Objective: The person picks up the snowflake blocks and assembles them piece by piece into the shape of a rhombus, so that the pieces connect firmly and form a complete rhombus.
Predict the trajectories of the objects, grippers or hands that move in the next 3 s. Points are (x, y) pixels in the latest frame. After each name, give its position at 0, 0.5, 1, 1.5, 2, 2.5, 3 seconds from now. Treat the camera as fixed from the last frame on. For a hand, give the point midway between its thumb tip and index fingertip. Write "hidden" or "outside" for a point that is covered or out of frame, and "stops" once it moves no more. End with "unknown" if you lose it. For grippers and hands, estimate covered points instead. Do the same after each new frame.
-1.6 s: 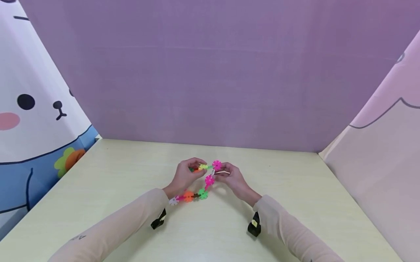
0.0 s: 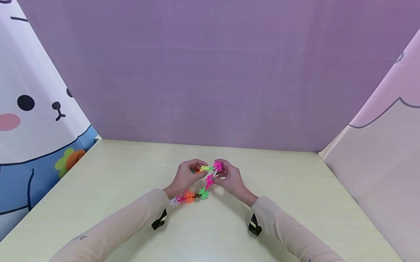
multicolored snowflake block rhombus: (198, 183) (198, 184) (197, 183) (198, 179) (202, 178) (207, 176) (208, 177)

